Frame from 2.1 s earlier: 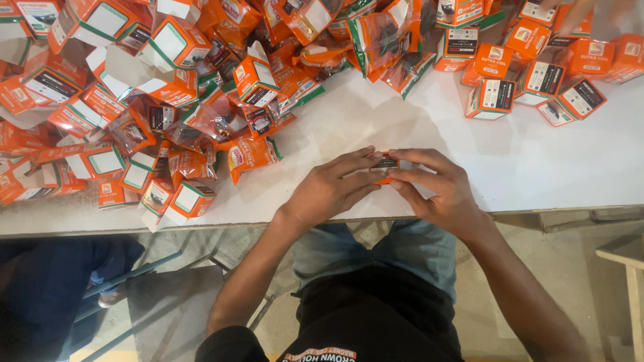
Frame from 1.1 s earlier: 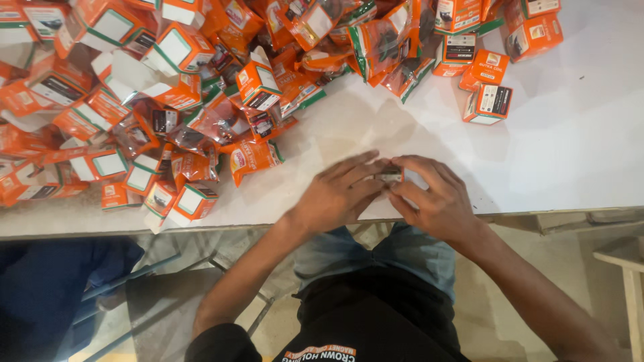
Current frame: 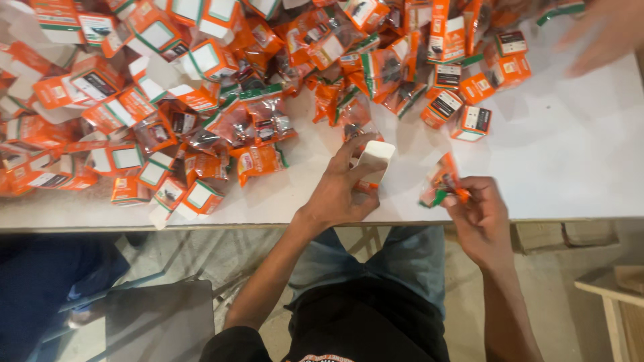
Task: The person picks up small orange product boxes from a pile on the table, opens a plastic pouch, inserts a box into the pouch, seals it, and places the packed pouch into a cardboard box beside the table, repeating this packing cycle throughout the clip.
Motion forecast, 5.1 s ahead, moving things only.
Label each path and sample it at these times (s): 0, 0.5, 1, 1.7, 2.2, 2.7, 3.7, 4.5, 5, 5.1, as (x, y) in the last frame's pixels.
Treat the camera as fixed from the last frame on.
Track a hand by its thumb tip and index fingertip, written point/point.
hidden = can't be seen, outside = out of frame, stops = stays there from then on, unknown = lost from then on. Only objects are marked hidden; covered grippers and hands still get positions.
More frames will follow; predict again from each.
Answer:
small orange product box: (371, 167) (393, 176) (393, 180) (394, 183) (391, 182) (389, 186) (390, 189) (450, 91) stops
small orange product box: (447, 38) (447, 38) (447, 38) (447, 38) (447, 38) (447, 38) (447, 38) (447, 38) (461, 38) (461, 47)
orange and clear plastic pouch: (445, 184) (399, 170) (395, 178) (394, 180) hidden hidden hidden hidden hidden hidden
orange and clear plastic pouch: (354, 114) (354, 114) (354, 114) (354, 114) (354, 114) (354, 114) (354, 114) (383, 180) (409, 190) (408, 192)
left hand: (373, 194)/(381, 165) (394, 201)/(395, 142) (392, 196)/(397, 143) (386, 199)/(384, 167) (381, 201)/(386, 183) (382, 203)/(390, 188) (384, 217)/(381, 201) (377, 147)/(373, 135) (461, 49)/(456, 36) (454, 65)/(453, 51)
right hand: (444, 195)/(453, 178) (393, 198)/(396, 180) (390, 186)/(401, 160) (389, 205)/(419, 166) (385, 206)/(393, 184) (394, 204)/(392, 183) (397, 202)/(395, 196) (378, 182)/(374, 145) (396, 176)/(399, 183) (403, 177)/(403, 189)

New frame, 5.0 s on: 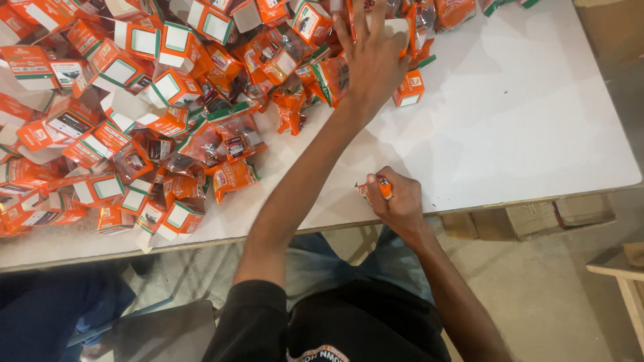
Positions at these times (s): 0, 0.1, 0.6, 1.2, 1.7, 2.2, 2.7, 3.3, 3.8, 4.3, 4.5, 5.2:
small orange product box: (399, 38) (394, 46) (340, 180) (348, 171) (350, 169) (357, 165) (352, 180) (352, 181) (376, 162) (432, 99) stops
small orange product box: (166, 121) (166, 121) (166, 121) (166, 121) (166, 121) (166, 121) (166, 121) (166, 121) (166, 121) (166, 121) (166, 121) (320, 159)
orange and clear plastic pouch: (377, 188) (379, 189) (377, 170) (358, 165) (351, 164) hidden hidden hidden hidden hidden hidden hidden
orange and clear plastic pouch: (240, 133) (240, 133) (240, 133) (240, 133) (240, 133) (240, 133) (240, 133) (240, 133) (240, 133) (328, 154) (366, 164) (361, 166)
left hand: (413, 48)/(406, 37) (407, 63)/(403, 51) (354, 194)/(341, 134) (360, 196)/(340, 133) (366, 190)/(333, 132) (352, 190)/(354, 168) (350, 199)/(353, 182) (352, 210)/(350, 195) (321, 182)/(319, 153) (304, 172)/(300, 145) (200, 123)/(137, 115) (334, 168)/(309, 132)
right hand: (369, 176)/(375, 183) (378, 177)/(381, 188) (375, 193)/(404, 147) (357, 184)/(362, 159) (361, 177)/(358, 169) (364, 194)/(363, 169) (364, 204)/(365, 181) (368, 192)/(363, 185) (389, 180)/(385, 172) (328, 166)/(318, 136) (364, 159)/(361, 152) (365, 182)/(367, 154)

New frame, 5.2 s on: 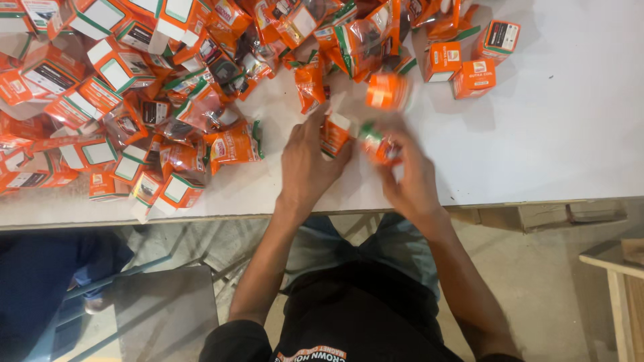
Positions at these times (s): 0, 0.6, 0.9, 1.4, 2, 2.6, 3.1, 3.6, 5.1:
small orange product box: (335, 135) (358, 154) (369, 161) (369, 163) (367, 147) (364, 138) (366, 150) (366, 150) (500, 100)
small orange product box: hidden (410, 74) (410, 74) (410, 74) (410, 74) (410, 74) (410, 74) (410, 74) (347, 155)
orange and clear plastic pouch: (379, 146) (379, 156) (374, 153) (373, 161) (367, 147) hidden hidden hidden hidden
orange and clear plastic pouch: (366, 42) (366, 42) (366, 42) (366, 42) (366, 42) (366, 42) (366, 42) (366, 42) (424, 126)
left hand: (349, 145)/(325, 102) (363, 176)/(347, 137) (373, 187)/(363, 143) (374, 186)/(367, 139) (368, 170)/(359, 124) (359, 161)/(363, 138) (356, 167)/(361, 153) (363, 172)/(359, 161) (359, 171)/(352, 136)
right hand: (381, 162)/(388, 133) (375, 175)/(399, 149) (372, 172)/(380, 155) (390, 168)/(390, 168) (391, 163)/(372, 137) (373, 166)/(368, 136) (376, 170)/(382, 154) (377, 162)/(375, 155) (430, 123)/(441, 105)

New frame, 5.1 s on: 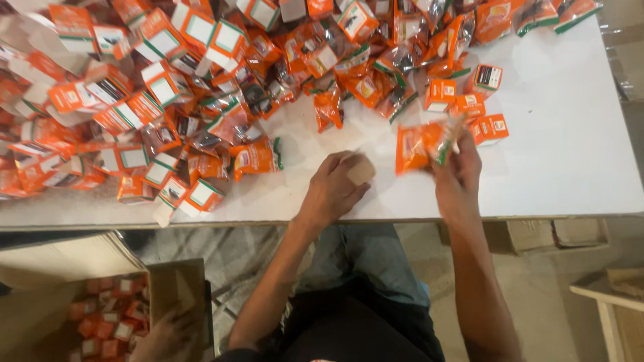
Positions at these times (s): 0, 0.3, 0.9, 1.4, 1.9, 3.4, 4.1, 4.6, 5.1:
small orange product box: (357, 170) (375, 181) (380, 185) (381, 182) (381, 175) (382, 174) (381, 177) (375, 175) (371, 176)
orange and clear plastic pouch: (425, 147) (385, 171) (387, 179) (388, 177) hidden hidden hidden hidden hidden
left hand: (364, 188)/(360, 156) (385, 201)/(385, 137) (387, 199)/(391, 141) (389, 199)/(390, 143) (383, 192)/(382, 145) (374, 190)/(380, 176) (373, 197)/(382, 179) (365, 192)/(367, 180) (363, 201)/(366, 184)
right hand: (428, 147)/(437, 133) (400, 181)/(400, 167) (394, 202)/(389, 166) (387, 189)/(400, 162) (379, 180)/(385, 170) (382, 192)/(383, 177) (388, 192)/(388, 178) (379, 190)/(381, 177) (378, 192)/(377, 180)

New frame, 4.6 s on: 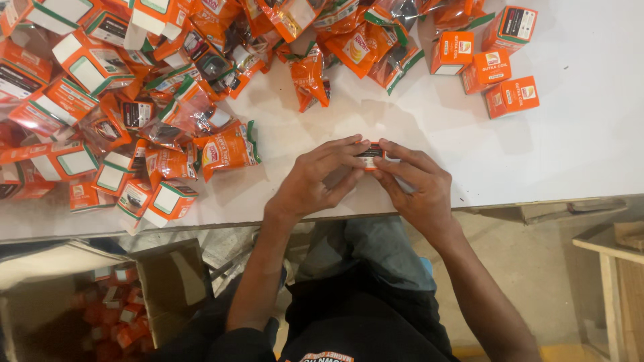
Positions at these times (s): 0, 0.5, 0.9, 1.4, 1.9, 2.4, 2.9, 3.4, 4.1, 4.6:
small orange product box: (371, 157) (366, 158) (370, 162) (467, 90) stops
small orange product box: (156, 8) (156, 8) (156, 8) (156, 8) (156, 8) (349, 156) (349, 162) (348, 163) (370, 143) (382, 149)
orange and clear plastic pouch: (310, 78) (310, 78) (310, 78) (295, 50) (386, 156) (405, 158) (400, 165) (400, 163) (369, 143) (378, 151)
left hand: (360, 175)/(362, 163) (359, 186)/(361, 168) (363, 192)/(362, 175) (326, 76)/(326, 42) (154, 36)/outside (349, 129)/(348, 104) (367, 169)/(360, 138) (362, 175)/(346, 148) (382, 164)/(372, 101) (390, 171)/(376, 102)
right hand: (377, 171)/(379, 157) (376, 175)/(374, 162) (388, 185)/(374, 174) (400, 136)/(408, 107) (376, 141)/(373, 132) (397, 171)/(412, 132) (383, 170)/(408, 138) (395, 163)/(413, 137) (381, 144)/(383, 125) (379, 176)/(384, 137)

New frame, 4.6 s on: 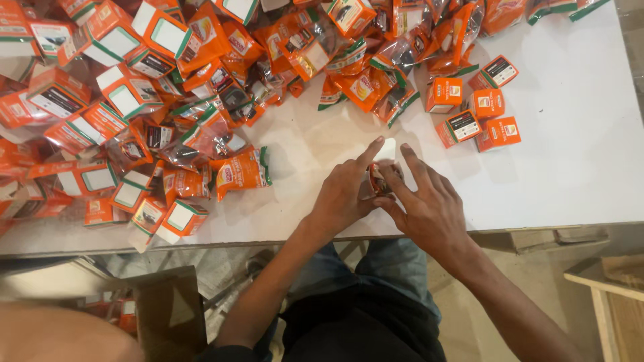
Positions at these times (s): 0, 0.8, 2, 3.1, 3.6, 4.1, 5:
small orange product box: (383, 177) (379, 181) (377, 185) (387, 186) (438, 130) stops
small orange product box: outside outside hidden hidden hidden hidden (352, 161)
orange and clear plastic pouch: (304, 50) (304, 50) (304, 50) (304, 50) (304, 50) (307, 70) (426, 182)
left hand: (390, 198)/(378, 135) (372, 195)/(374, 170) (372, 207)/(369, 199) (377, 218)/(373, 202) unknown
right hand: (380, 202)/(385, 166) (377, 202)/(381, 173) (386, 208)/(381, 193) (389, 206)/(389, 200) (320, 53)/(303, 10) (306, 65)/(288, 29) (432, 170)/(435, 148)

